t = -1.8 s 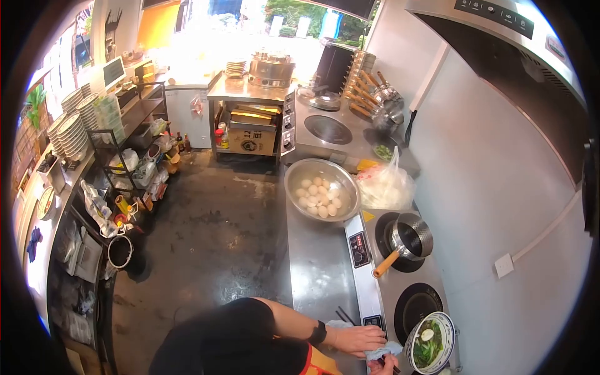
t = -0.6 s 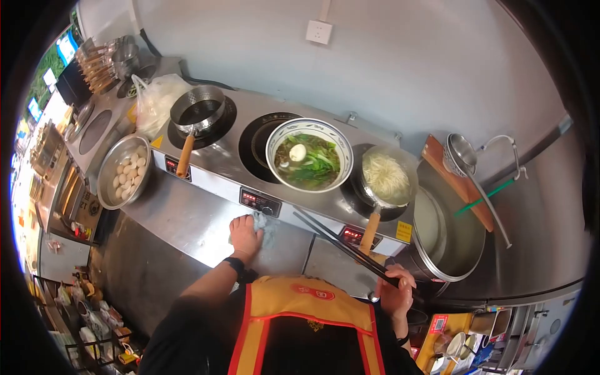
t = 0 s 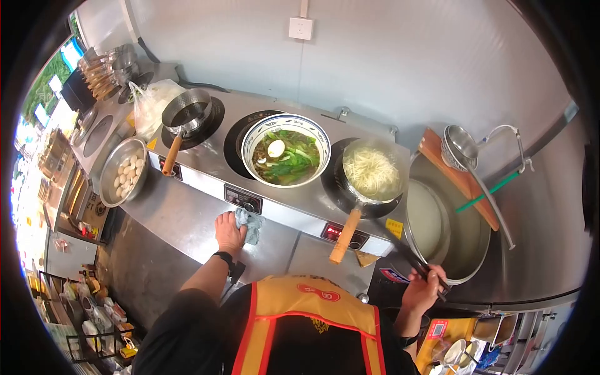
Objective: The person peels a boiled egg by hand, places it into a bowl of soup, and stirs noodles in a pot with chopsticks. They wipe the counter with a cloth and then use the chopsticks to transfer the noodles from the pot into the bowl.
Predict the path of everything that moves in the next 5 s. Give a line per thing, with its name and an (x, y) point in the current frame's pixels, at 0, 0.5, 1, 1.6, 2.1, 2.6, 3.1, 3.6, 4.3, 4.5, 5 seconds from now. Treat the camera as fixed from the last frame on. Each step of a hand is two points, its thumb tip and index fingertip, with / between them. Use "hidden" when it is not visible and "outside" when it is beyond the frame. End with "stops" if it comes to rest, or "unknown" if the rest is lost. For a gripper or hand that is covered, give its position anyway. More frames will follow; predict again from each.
long black chopsticks: (412, 260) (414, 208) (414, 199) (434, 214) (410, 203) (434, 183) (417, 207) (411, 209) (409, 230) (411, 232) (405, 228)
right hand: (433, 271)/(432, 266) (434, 213)/(432, 209) (444, 225)/(439, 222) (455, 219)/(452, 218) (431, 209)/(429, 207) (465, 215)/(460, 211) (435, 217)/(434, 214) (417, 215)/(418, 211) (424, 246)/(425, 245) (428, 250)/(430, 249) (429, 249)/(431, 243)

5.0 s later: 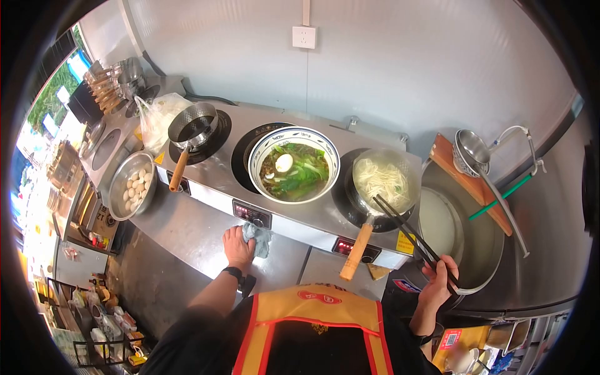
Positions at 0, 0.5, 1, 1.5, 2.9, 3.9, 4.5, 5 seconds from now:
long black chopsticks: (417, 242) (411, 233) (404, 221) (414, 232) (417, 222) (417, 222) (433, 214) (419, 220)
right hand: (442, 262)/(444, 256) (430, 250)/(433, 245) (422, 229)/(422, 224) (438, 249)/(436, 247) (434, 238)/(432, 234) (433, 226)/(432, 223) (447, 226)/(447, 223) (431, 225)/(430, 221)

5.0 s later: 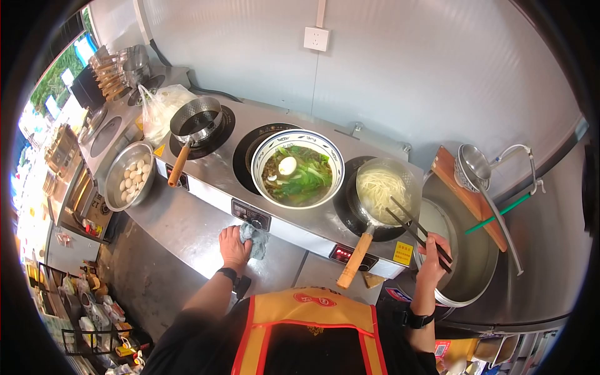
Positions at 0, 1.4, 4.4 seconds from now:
long black chopsticks: (419, 233) (396, 235) (414, 240)
right hand: (431, 238)/(430, 235) (398, 247)/(399, 240) (416, 249)/(418, 243)

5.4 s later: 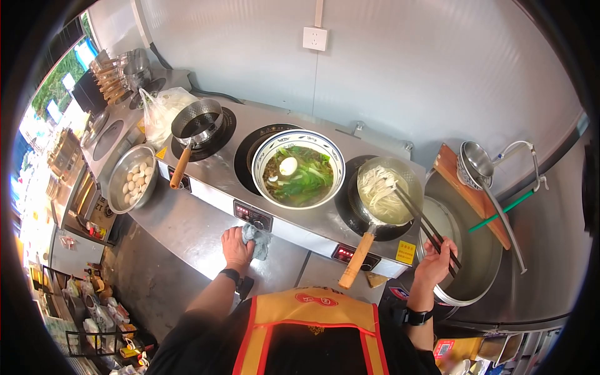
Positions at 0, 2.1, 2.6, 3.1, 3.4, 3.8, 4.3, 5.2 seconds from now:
long black chopsticks: (427, 228) hidden (396, 238) (395, 237) (402, 244) (416, 243) (412, 244) (422, 231)

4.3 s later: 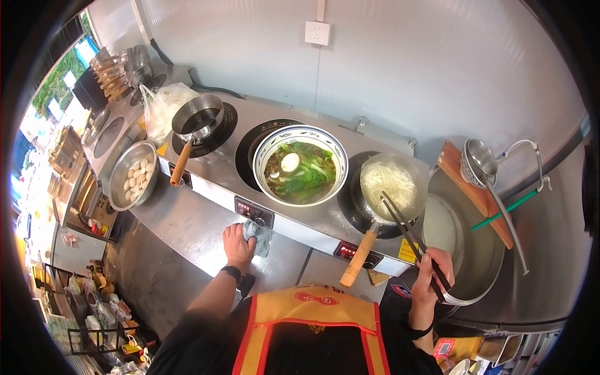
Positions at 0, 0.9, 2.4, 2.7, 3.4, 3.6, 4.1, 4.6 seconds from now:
long black chopsticks: (415, 244) (426, 230) (424, 243) (427, 245) (422, 241) (422, 244) (425, 245) (414, 235)
right hand: (427, 255)/(428, 253) (452, 256)/(450, 253) (458, 269)/(456, 265) (457, 269)/(454, 265) (450, 261)/(447, 258) (449, 264)/(447, 261) (445, 264)/(443, 261) (434, 255)/(434, 249)

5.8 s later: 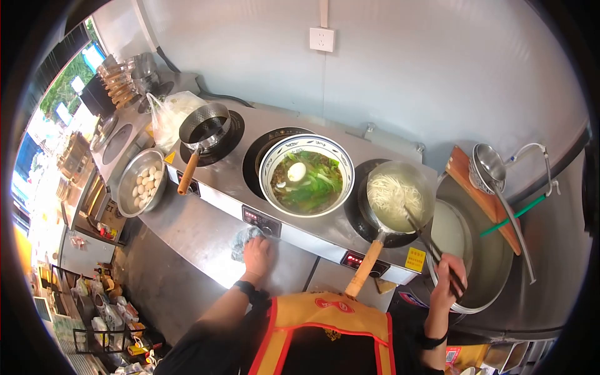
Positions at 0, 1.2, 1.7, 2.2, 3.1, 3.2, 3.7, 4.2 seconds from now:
long black chopsticks: (434, 251) (411, 221) (398, 212) stops
left hand: (272, 247)/(269, 244) (271, 252)/(269, 245) (271, 251)/(266, 247) (271, 252)/(268, 249) (270, 248)/(269, 241) (270, 248)/(268, 242) (269, 249)/(268, 242) (224, 257)/(215, 244)
right hand: (444, 263)/(444, 259) (411, 249)/(413, 243) (401, 247)/(406, 235) (425, 244)/(431, 237) (371, 305)/(368, 301) (366, 306)/(363, 300) (355, 297)/(355, 286) (351, 302)/(353, 288)

